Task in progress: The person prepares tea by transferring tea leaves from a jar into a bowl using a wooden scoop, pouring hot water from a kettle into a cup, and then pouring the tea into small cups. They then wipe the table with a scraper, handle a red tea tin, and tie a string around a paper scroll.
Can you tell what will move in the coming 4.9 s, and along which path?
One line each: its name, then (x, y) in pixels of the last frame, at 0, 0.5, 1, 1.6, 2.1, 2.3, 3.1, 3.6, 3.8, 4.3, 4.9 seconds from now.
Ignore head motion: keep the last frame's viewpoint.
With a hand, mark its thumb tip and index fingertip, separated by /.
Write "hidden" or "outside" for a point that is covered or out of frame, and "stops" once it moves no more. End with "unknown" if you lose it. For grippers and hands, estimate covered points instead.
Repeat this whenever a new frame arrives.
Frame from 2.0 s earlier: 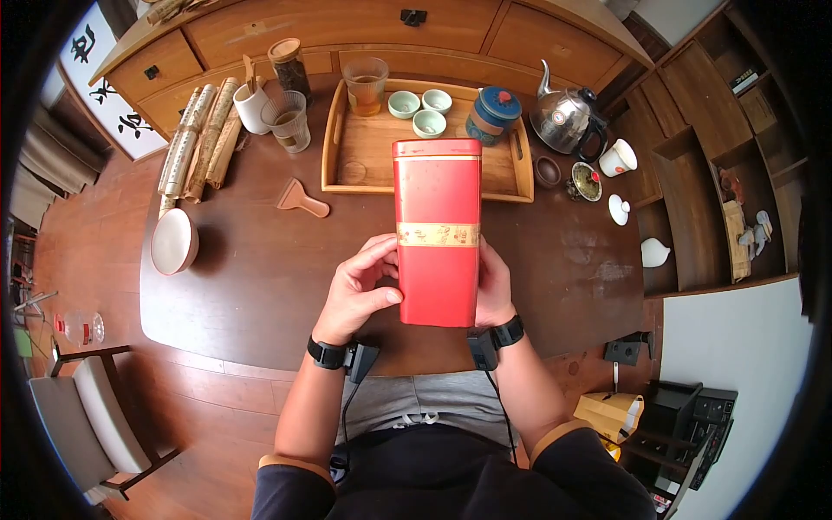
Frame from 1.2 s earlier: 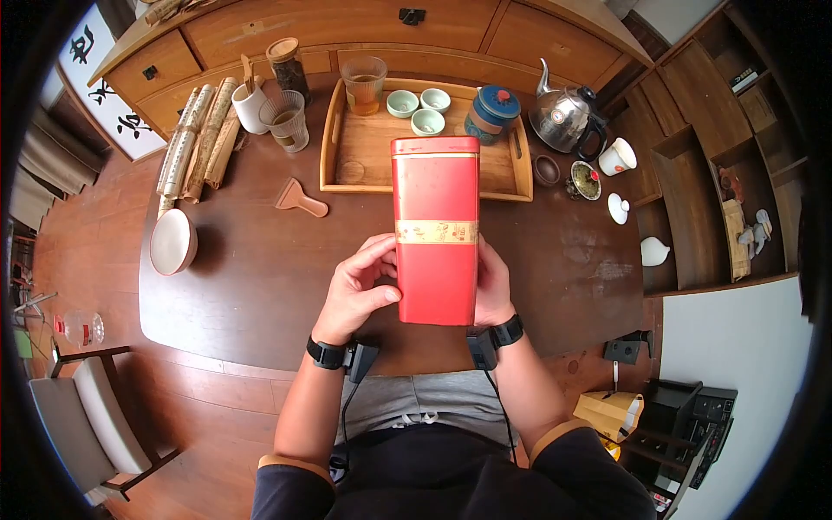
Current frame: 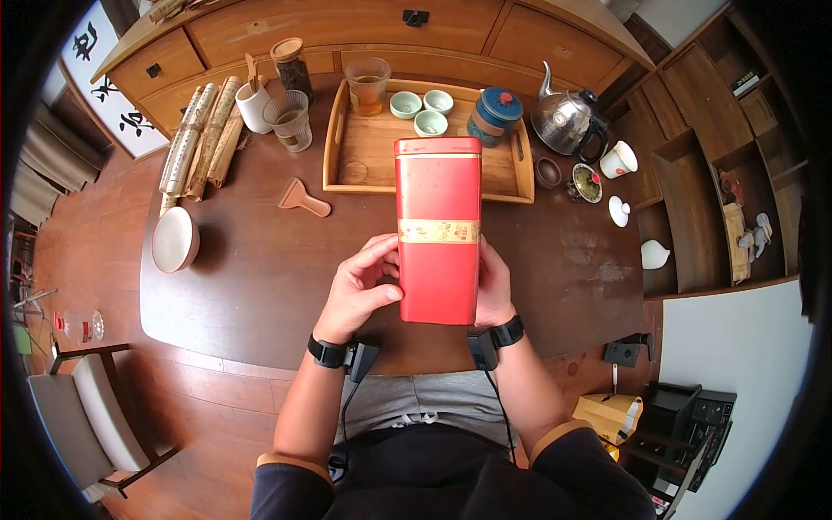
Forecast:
red tea tin with gold band: (439, 230) (439, 230) (440, 226) (385, 217) (360, 226) (368, 227) (374, 217) (382, 210) (384, 211) (394, 213) (374, 207)
left hand: (403, 294)/(403, 234) (404, 293)/(404, 233) (402, 290)/(401, 234) (335, 254)/(364, 216) (306, 245)/(363, 224) (314, 244)/(365, 227) (332, 240)/(358, 219) (353, 251)/(350, 209) (363, 256)/(346, 206) (382, 263)/(343, 202) (334, 243)/(346, 212)
right hand: (480, 235)/(448, 229) (479, 235)/(445, 228) (480, 235)/(449, 228) (411, 290)/(450, 226) (403, 279)/(411, 228) (413, 277)/(415, 231) (436, 251)/(413, 225) (452, 230)/(419, 215) (453, 226)/(422, 215) (455, 225)/(425, 216) (449, 234)/(413, 215)

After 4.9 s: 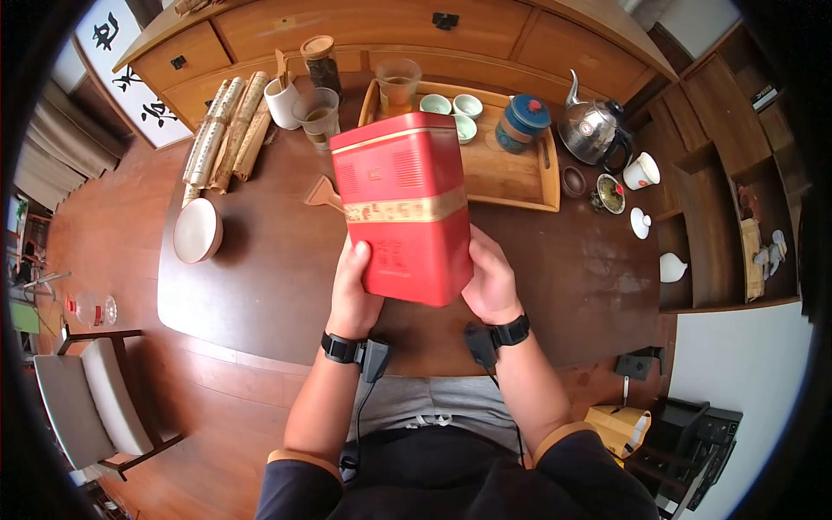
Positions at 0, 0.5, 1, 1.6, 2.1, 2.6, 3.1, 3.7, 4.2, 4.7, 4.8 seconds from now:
red tea tin with gold band: (404, 208) (400, 213) (406, 210) (404, 209) (409, 225) stops
left hand: (363, 242)/(375, 212) (347, 240)/(374, 220) (384, 253)/(366, 205) (378, 250)/(368, 207) (348, 247)/(379, 234) (350, 246)/(385, 229) (349, 241)/(381, 225) (349, 243)/(382, 228) (337, 247)/(381, 230) (343, 245)/(378, 236) (336, 247)/(381, 229)
right hand: (478, 239)/(442, 219) (473, 246)/(432, 228) (472, 226)/(448, 225) (474, 227)/(447, 222) (482, 278)/(433, 224) (482, 274)/(432, 222) (478, 251)/(434, 226) (477, 266)/(433, 225) (477, 278)/(435, 220) stops

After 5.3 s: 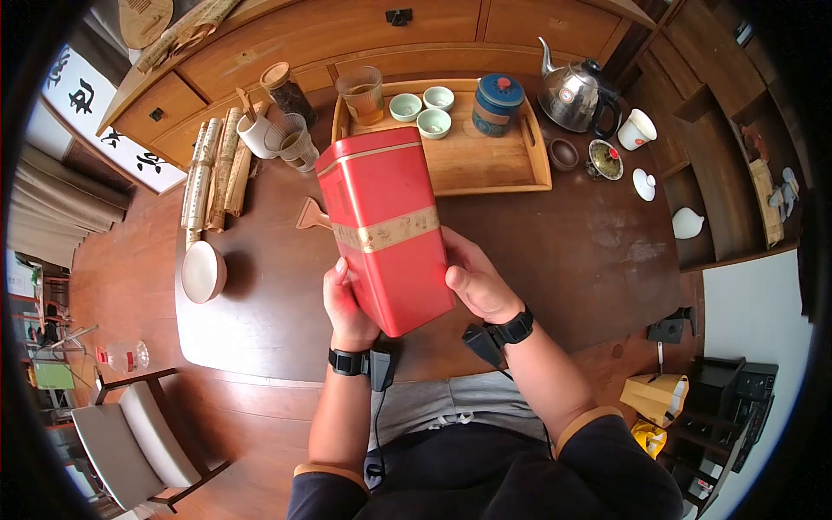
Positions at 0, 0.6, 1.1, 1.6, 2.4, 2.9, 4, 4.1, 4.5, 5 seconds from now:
red tea tin with gold band: (386, 230) (383, 230) (384, 232) (385, 232) (385, 220) (408, 235) (421, 245) stops
left hand: (335, 257)/(362, 257) (333, 257)/(361, 255) (321, 269)/(356, 250) (327, 265)/(356, 254) (361, 262)/(351, 224) (375, 276)/(358, 230) (393, 313)/(388, 229) stops
right hand: (453, 273)/(412, 227) (454, 272)/(411, 232) (453, 280)/(412, 230) (454, 279)/(412, 229) (445, 269)/(442, 193) (475, 217)/(440, 210) (469, 213)/(427, 213) stops

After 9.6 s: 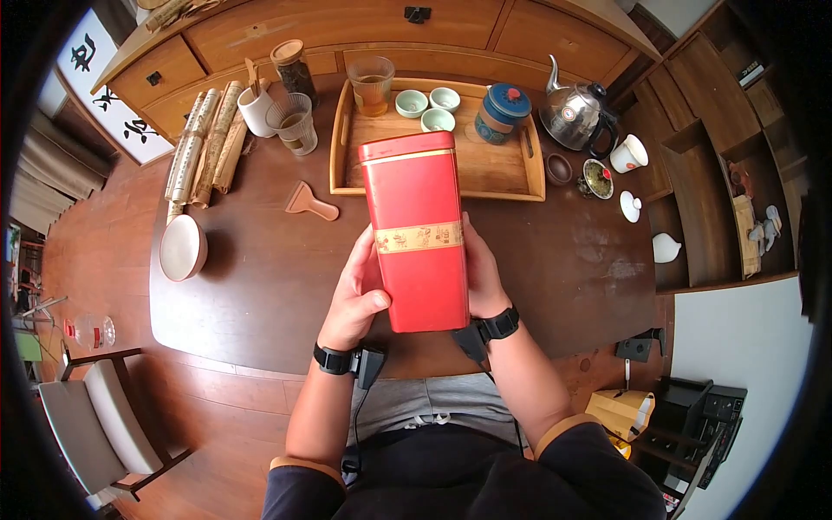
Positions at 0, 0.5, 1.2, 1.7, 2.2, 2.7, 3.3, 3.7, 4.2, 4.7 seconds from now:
red tea tin with gold band: (416, 233) (417, 233) (420, 234) (421, 235) (394, 223) (412, 217) (453, 245) (469, 264) (627, 176) (668, 92)
right hand: (464, 214)/(425, 220) (464, 214)/(425, 218) (464, 215)/(427, 217) (463, 215)/(427, 217) (461, 224)/(431, 203) (455, 246)/(473, 193) (513, 293)/(557, 179) (520, 301)/(536, 192) (664, 220)/(690, 109) (692, 99)/(684, 62)

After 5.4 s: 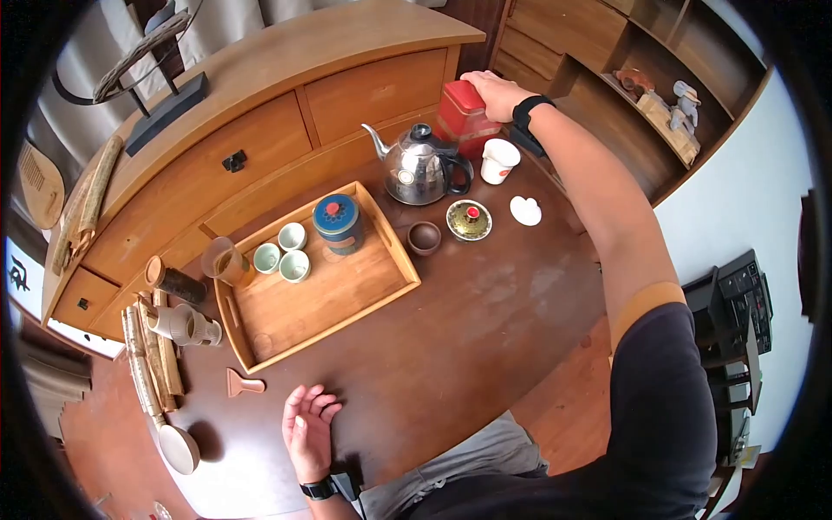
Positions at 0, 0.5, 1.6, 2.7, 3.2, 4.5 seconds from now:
blue teapot with red lid knob: (339, 224) (339, 224) (339, 224) (338, 227) (340, 225) (371, 362)
left hand: (298, 420)/(302, 385) (300, 417)/(303, 386) (323, 416)/(318, 414) (307, 412)/(312, 405) stops
right hand: (487, 106)/(463, 79) (481, 105)/(459, 73) (421, 194)/(417, 200) (321, 251)/(343, 175) (324, 249)/(344, 176) (371, 397)/(355, 329)

